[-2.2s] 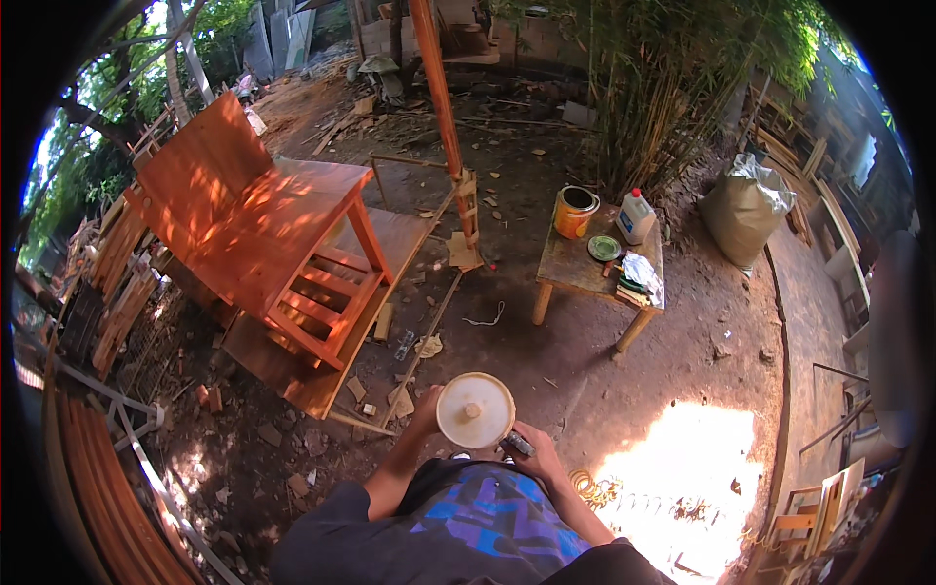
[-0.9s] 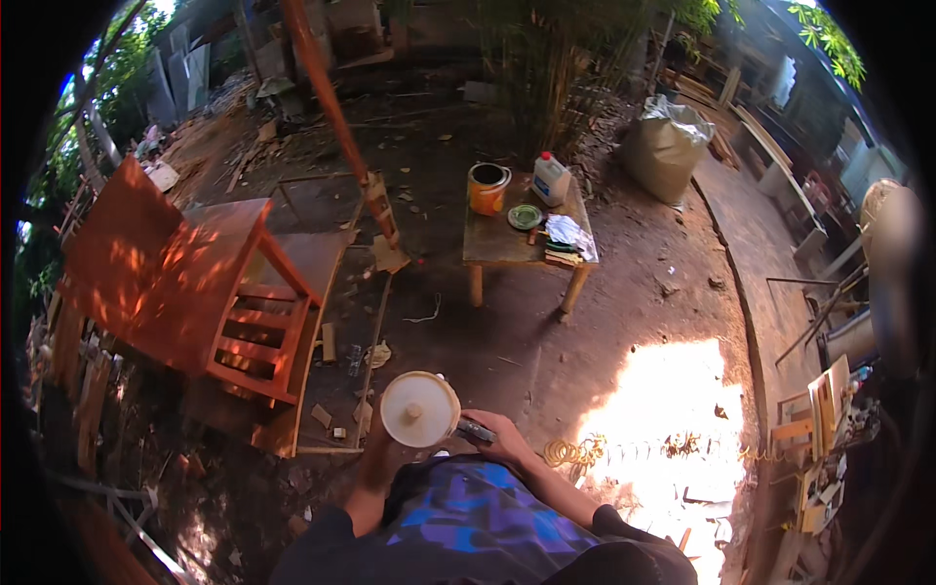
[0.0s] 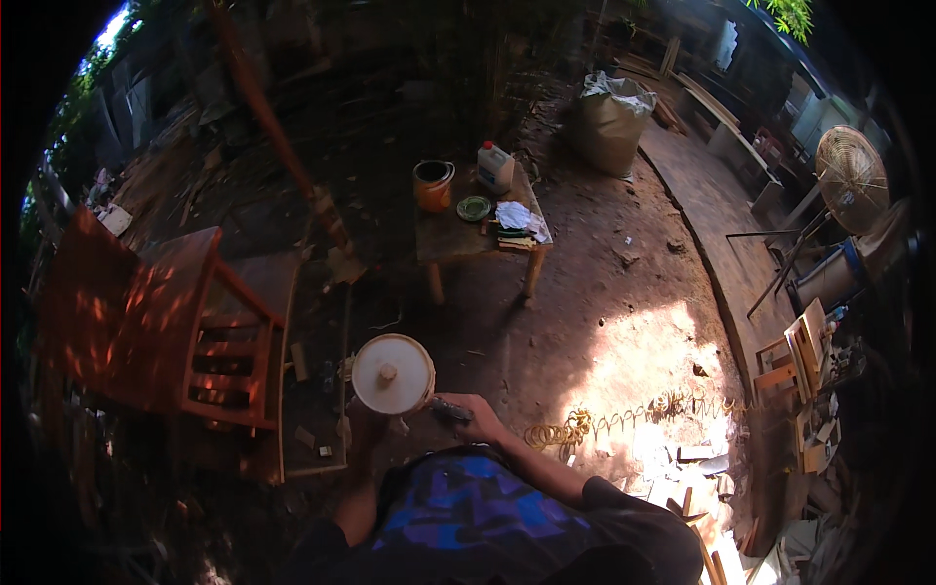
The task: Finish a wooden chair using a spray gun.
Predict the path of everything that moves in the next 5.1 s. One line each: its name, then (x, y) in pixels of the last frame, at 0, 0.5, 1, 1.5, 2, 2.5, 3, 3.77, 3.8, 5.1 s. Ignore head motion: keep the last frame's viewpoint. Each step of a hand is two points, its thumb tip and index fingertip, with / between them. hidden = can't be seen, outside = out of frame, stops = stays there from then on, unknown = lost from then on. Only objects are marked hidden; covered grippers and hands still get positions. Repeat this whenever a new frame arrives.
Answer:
spray gun with plastic paint cup: (401, 382) (434, 323) (414, 325) (404, 317) (376, 323) (368, 302) (385, 281) (324, 282) (334, 297) (363, 293)
stained white rag: hidden (386, 388) (418, 390) (423, 405) (422, 412) (420, 381) hidden hidden hidden (412, 391)
left hand: (399, 409)/(391, 395) (369, 375)/(381, 370) (401, 366)/(420, 359) (391, 362)/(412, 354) (406, 355)/(414, 353) (395, 329)/(410, 332) (412, 316)/(432, 321) (372, 328)/(408, 333) (368, 328)/(405, 332) (373, 319)/(419, 323)
right hand: (443, 417)/(432, 400) (453, 388)/(450, 376) (439, 386)/(435, 364) (435, 382)/(430, 354) (426, 384)/(425, 353) (441, 378)/(430, 348) outside (468, 470)/(440, 452) (528, 427)/(501, 420) (515, 499)/(527, 490)

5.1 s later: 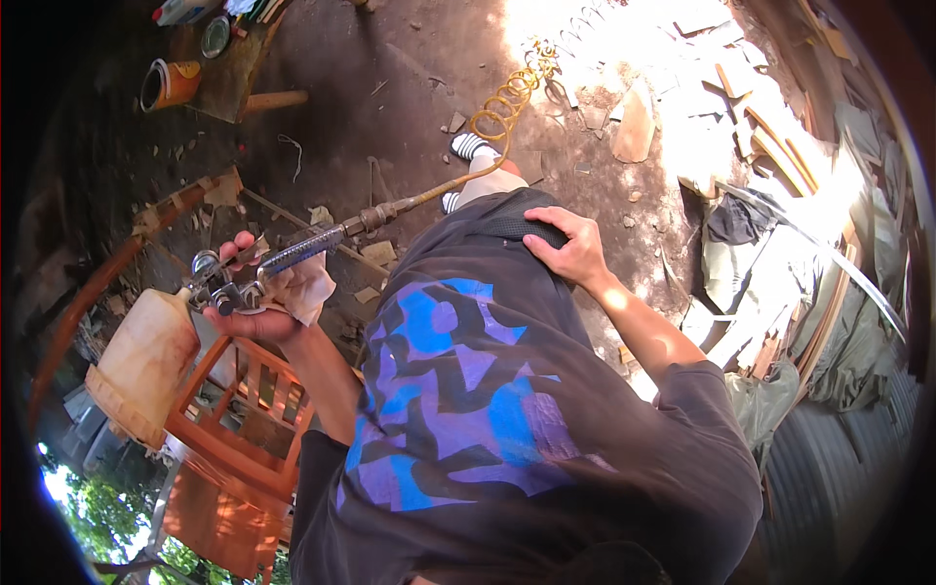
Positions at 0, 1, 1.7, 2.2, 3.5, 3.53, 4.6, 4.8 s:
spray gun with plastic paint cup: (168, 333) (261, 387) (246, 373) (225, 355) (232, 329) (232, 328) (243, 322) (249, 317)
stained white rag: (303, 287) (313, 360) (280, 343) (273, 321) (281, 294) (281, 293) (289, 288) (293, 286)
left hand: (202, 316)/(224, 247) (274, 366)/(275, 324) (248, 352)/(252, 311) (236, 337)/(253, 293) (241, 302)/(250, 261) (241, 302)/(250, 261) (245, 298)/(264, 249) (249, 291)/(264, 245)
right hand: (528, 238)/(531, 217) (428, 259)/(419, 245) (418, 232)/(403, 226) (416, 216)/(417, 209) (466, 194)/(438, 180) stops

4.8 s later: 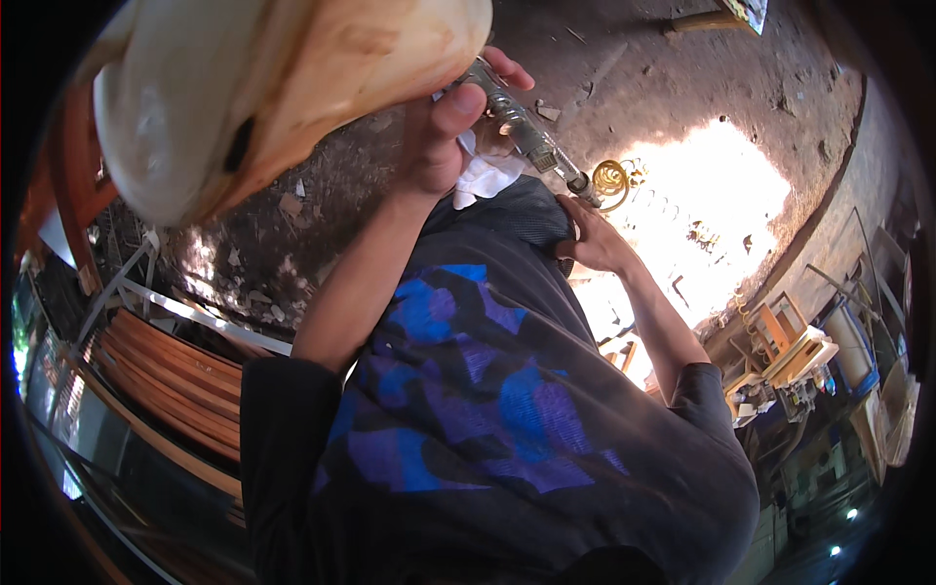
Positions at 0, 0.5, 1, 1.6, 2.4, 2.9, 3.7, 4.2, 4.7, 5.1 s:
spray gun with plastic paint cup: (366, 66) (434, 42) (293, 130) (316, 174) (347, 173) (358, 157) (360, 141) (370, 136) (381, 120) (387, 126)
stained white rag: (486, 174) (446, 177) (389, 233) (411, 268) (435, 268) (440, 261) (441, 252) (448, 252) (457, 244) (453, 243)
left hand: (461, 91)/(512, 70) (428, 107)/(459, 81) (331, 183)/(349, 135) (357, 242)/(390, 186) (382, 237)/(410, 185) (393, 227)/(418, 170) (401, 214)/(421, 159) (410, 209)/(431, 158) (421, 200)/(446, 147) (428, 186)/(431, 146)
right hand: (560, 252)/(557, 195) (530, 232)/(515, 202) (502, 238)/(484, 212) (497, 263)/(483, 242) (504, 247)/(503, 240) (501, 246)/(511, 232) (519, 225)/(530, 214) (548, 249)/(549, 197) (554, 256)/(557, 189) (556, 269)/(547, 199)

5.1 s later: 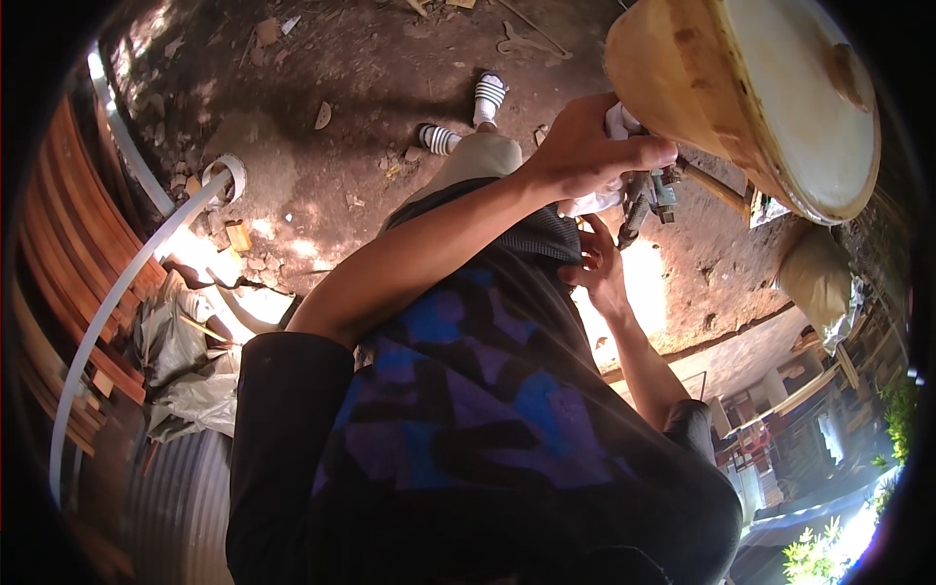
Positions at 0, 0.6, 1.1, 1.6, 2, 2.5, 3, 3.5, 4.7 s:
spray gun with plastic paint cup: (680, 95) (686, 105) (688, 110) (695, 101) (687, 80) (687, 52) (688, 49) (704, 63) (761, 74)
stained white rag: (595, 197) (596, 204) (598, 210) (597, 207) (594, 196) (597, 177) (604, 168) (618, 176) (672, 161)
left hand: (669, 158)/(661, 129) (675, 170)/(660, 140) (674, 175)/(659, 155) (679, 166)/(661, 145) (674, 148)/(660, 133) (673, 118)/(656, 109) (673, 105)/(663, 101) (688, 119)/(676, 116) (743, 120)/(730, 116)
right hand: (564, 273)/(584, 214) (564, 275)/(582, 221) (572, 263)/(578, 221) (535, 239)/(540, 215) (531, 231)/(533, 198) (527, 211)/(529, 178) (547, 220)/(556, 179) (547, 219)/(553, 181) (594, 188)/(603, 164)

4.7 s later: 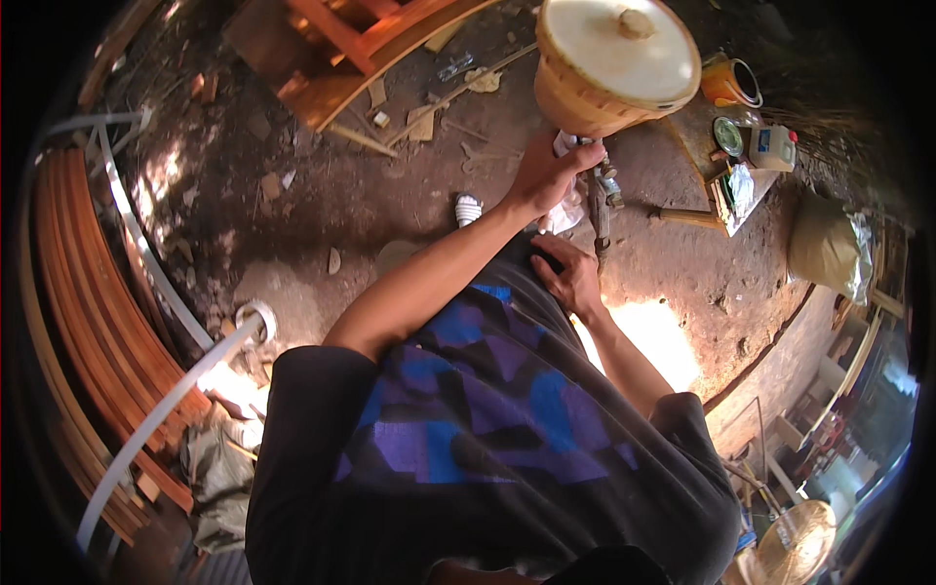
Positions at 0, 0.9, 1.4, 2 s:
spray gun with plastic paint cup: (597, 99) (637, 142) (663, 157) (640, 150)
stained white rag: (563, 212) (573, 240) (585, 248) (568, 238)
left hand: (595, 147)/(597, 150) (628, 187)/(618, 192) (648, 204)/(633, 207) (626, 195)/(618, 193)
right hand: (536, 262)/(538, 240) (535, 288)/(545, 263) (592, 309)/(591, 296) (587, 241)/(590, 214)

